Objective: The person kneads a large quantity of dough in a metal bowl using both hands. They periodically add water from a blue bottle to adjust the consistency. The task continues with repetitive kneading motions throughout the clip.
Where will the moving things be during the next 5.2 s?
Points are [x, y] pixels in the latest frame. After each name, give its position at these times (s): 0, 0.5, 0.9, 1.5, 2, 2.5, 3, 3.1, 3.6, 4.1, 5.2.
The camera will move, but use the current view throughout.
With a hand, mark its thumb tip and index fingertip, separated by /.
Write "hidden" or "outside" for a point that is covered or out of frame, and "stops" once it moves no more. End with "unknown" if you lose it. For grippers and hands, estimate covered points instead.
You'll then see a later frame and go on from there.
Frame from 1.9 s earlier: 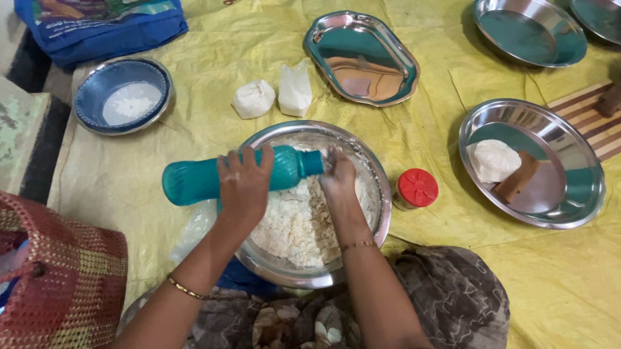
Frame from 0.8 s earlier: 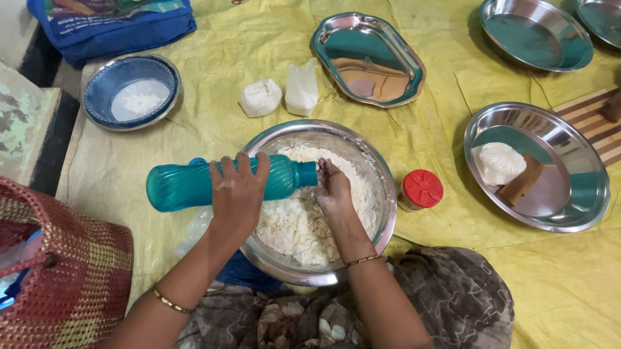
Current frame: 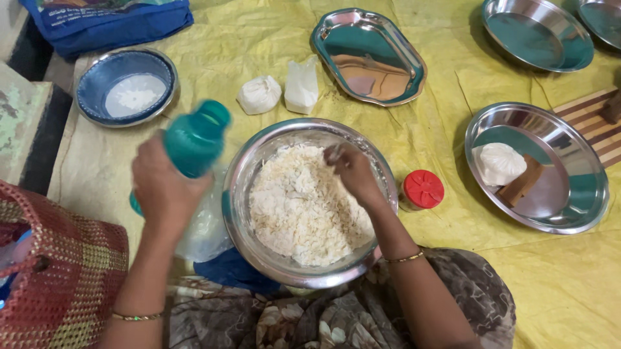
teal plastic water bottle: [184, 150] [178, 109] [189, 109] [196, 111] stops
crumbly flour dough: [309, 206] [299, 191] [295, 180] [297, 191] [302, 189] [308, 192] [304, 192] [304, 190] [304, 190] [300, 195] [288, 199]
left hand: [209, 168]/[164, 132] [203, 116]/[153, 96] [210, 118]/[166, 98] [228, 179]/[209, 172] [233, 193]/[225, 186] [236, 194]/[222, 187] [235, 194]/[220, 188] [234, 194]/[220, 187] [235, 195]/[223, 188] stops
right hand: [335, 159]/[325, 157] [328, 187]/[334, 190] [330, 180]/[323, 167] [334, 161]/[335, 156] [247, 166]/[256, 174] [319, 250]/[302, 241] [292, 177]/[283, 155] [274, 184]/[269, 161] [302, 253]/[282, 246] [329, 199]/[301, 181] [311, 175]/[316, 147]

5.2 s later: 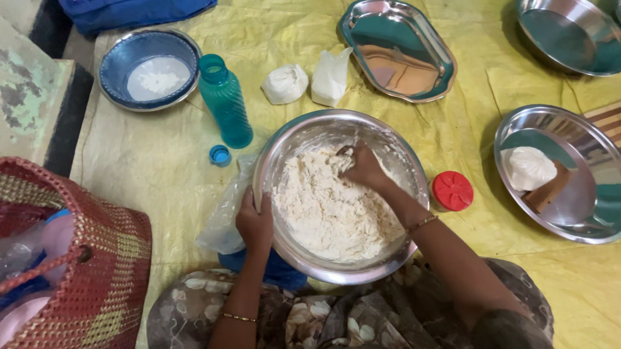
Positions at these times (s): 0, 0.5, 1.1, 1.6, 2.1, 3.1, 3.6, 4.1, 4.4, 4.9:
right hand: [340, 174]/[346, 145] [283, 211]/[276, 178] [358, 211]/[348, 178] [291, 183]/[292, 151] [349, 253]/[325, 232] [318, 193]/[315, 167] [369, 205]/[376, 173] [362, 252]/[359, 200] [340, 215]/[345, 165] [296, 167]/[302, 147]

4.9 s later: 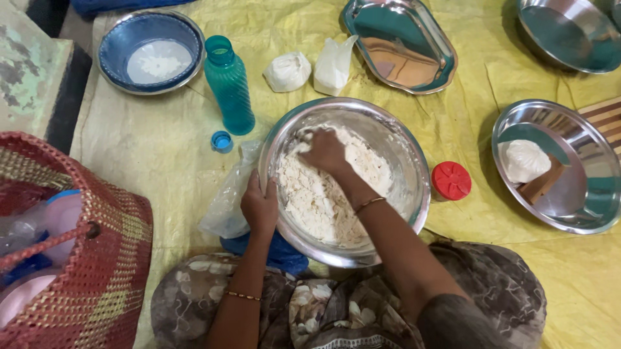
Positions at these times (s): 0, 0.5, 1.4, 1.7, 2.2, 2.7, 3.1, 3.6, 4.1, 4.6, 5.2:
right hand: [300, 155]/[306, 136] [340, 248]/[316, 223] [353, 185]/[337, 162] [369, 154]/[363, 132] [360, 240]/[365, 191] [342, 192]/[359, 151] [390, 189]/[381, 165] [344, 239]/[342, 224] [329, 198]/[327, 174] [352, 236]/[326, 230] [366, 187]/[356, 157]

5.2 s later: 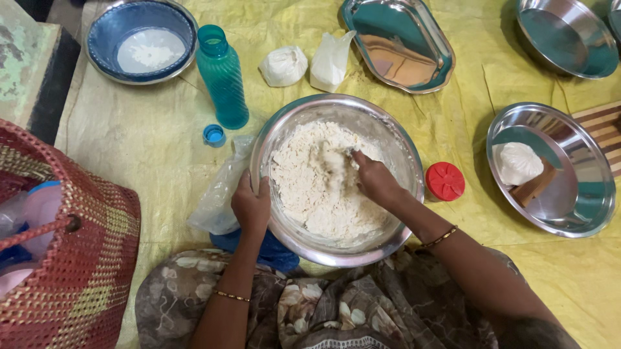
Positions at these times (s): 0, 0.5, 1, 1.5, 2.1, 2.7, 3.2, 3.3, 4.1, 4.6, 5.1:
right hand: [361, 182]/[352, 151] [362, 188]/[354, 162] [349, 158]/[357, 134] [278, 165]/[285, 144] [354, 208]/[350, 178] [284, 193]/[276, 160] [352, 233]/[332, 204] [353, 222]/[337, 191] [336, 194]/[353, 152] [360, 167]/[360, 152] [342, 179]/[367, 146]

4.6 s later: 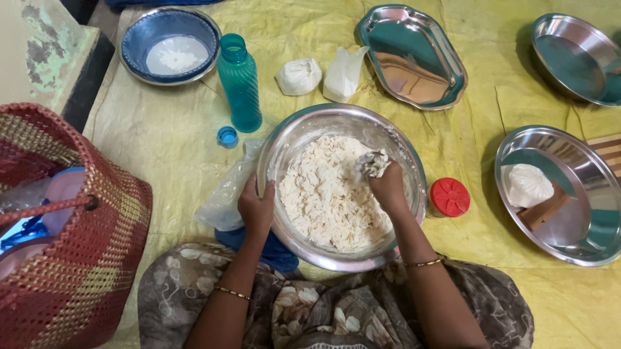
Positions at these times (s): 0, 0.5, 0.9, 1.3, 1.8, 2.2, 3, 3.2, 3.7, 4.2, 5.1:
right hand: [366, 173]/[366, 158] [347, 184]/[375, 154] [361, 183]/[364, 166] [312, 175]/[300, 160] [356, 167]/[365, 147] [359, 225]/[364, 179] [348, 186]/[367, 151] [348, 190]/[369, 152] [361, 207]/[363, 182] [350, 210]/[355, 186] [345, 216]/[348, 197]

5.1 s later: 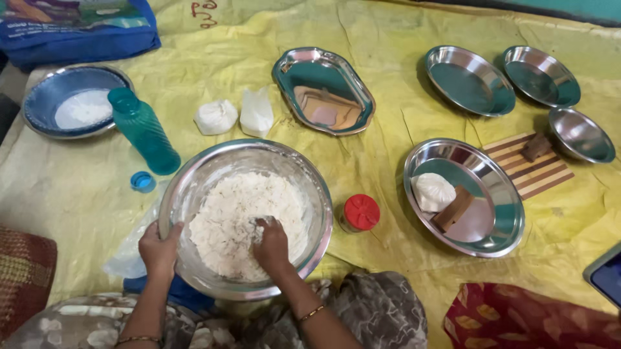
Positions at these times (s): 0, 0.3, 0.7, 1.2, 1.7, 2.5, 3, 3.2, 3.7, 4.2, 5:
crumbly flour dough: [246, 224] [247, 224] [249, 220] [249, 219] [246, 218] [251, 223] [253, 223] [252, 221] [249, 214] [239, 208] [248, 218]
left hand: [180, 224]/[167, 220] [180, 223]/[158, 216] [178, 217]/[163, 208] [182, 216]/[172, 207] [178, 217]/[169, 207] [178, 220]/[165, 211] stops
right hand: [256, 240]/[257, 221] [255, 248]/[250, 226] [257, 238]/[270, 210] [281, 229]/[279, 205] [266, 229]/[270, 212] [277, 249]/[284, 221] [264, 227]/[285, 193] [273, 202]/[283, 190] [273, 256]/[287, 238] [252, 250]/[259, 213] [212, 183]/[229, 179]

